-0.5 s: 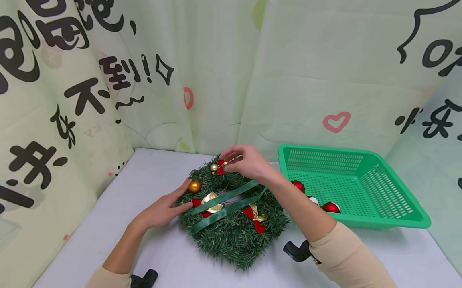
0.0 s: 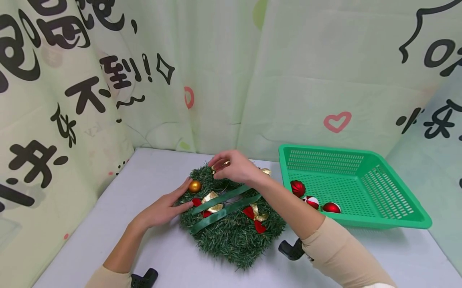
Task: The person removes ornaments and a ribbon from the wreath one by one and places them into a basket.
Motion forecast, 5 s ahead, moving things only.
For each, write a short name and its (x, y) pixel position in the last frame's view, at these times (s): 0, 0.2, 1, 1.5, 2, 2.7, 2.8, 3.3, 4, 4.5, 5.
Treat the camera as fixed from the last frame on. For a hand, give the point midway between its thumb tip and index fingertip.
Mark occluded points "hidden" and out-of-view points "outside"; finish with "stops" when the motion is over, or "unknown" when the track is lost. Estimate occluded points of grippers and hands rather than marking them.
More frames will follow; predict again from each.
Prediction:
large orange-gold ball ornament: (195, 186) (195, 186) (195, 186) (195, 186) (194, 187) (196, 186) (197, 186) (200, 183) (203, 180) (210, 176) (217, 176)
right hand: (217, 172) (214, 173) (206, 181) (202, 184) (200, 188) (204, 186) (204, 185) (207, 184) (211, 181) (217, 177) (223, 176)

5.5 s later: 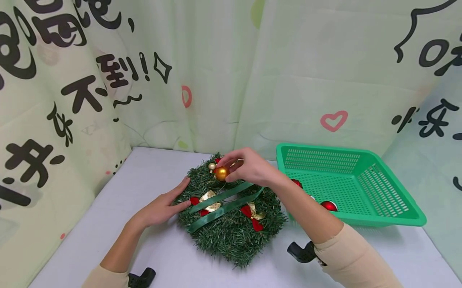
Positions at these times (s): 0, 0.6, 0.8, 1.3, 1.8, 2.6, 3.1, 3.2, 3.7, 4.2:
large orange-gold ball ornament: (222, 173) (233, 171) (237, 171) (248, 171) (259, 171) (276, 173) (286, 174) (288, 174) (296, 175) (303, 177)
right hand: (228, 174) (239, 172) (243, 172) (253, 171) (264, 171) (281, 172) (290, 173) (292, 173) (300, 174) (308, 174)

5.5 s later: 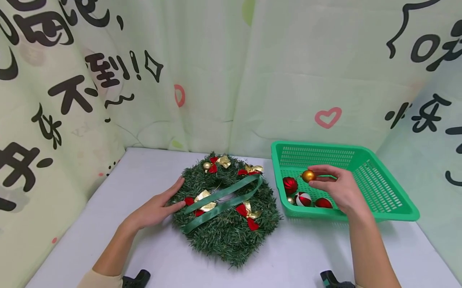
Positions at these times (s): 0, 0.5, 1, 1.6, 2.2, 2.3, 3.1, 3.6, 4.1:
right hand: (312, 174) (313, 177) (313, 178) (313, 177) (313, 176) (313, 176) (311, 172) (310, 170) (307, 165)

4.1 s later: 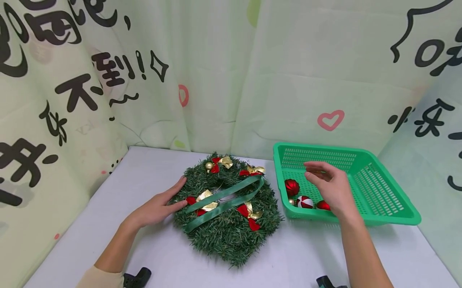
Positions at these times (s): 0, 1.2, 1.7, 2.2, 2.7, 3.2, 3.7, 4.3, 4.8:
right hand: (309, 167) (270, 155) (248, 151) (230, 149) (220, 150) (216, 153) (214, 158) (214, 161) (212, 164)

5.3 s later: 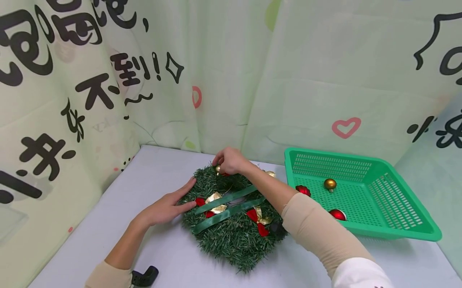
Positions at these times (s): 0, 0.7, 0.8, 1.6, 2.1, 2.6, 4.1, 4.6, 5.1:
small pale gold ball ornament: (219, 169) (218, 168) (218, 168) (218, 164) (220, 165) (226, 165) (253, 165) (266, 166) (277, 168)
right hand: (222, 168) (221, 168) (221, 167) (222, 164) (224, 165) (231, 166) (256, 165) (268, 165) (279, 168)

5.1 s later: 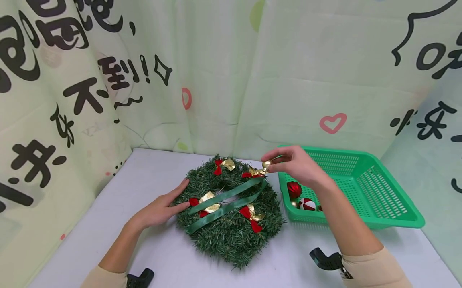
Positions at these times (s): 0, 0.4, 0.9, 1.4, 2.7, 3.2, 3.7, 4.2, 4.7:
small pale gold ball ornament: (266, 165) (276, 165) (288, 166) (298, 168) (314, 176) (318, 178) (316, 180) (312, 183) (310, 185)
right hand: (270, 165) (279, 165) (291, 165) (300, 166) (316, 173) (320, 175) (317, 178) (315, 180) (312, 184)

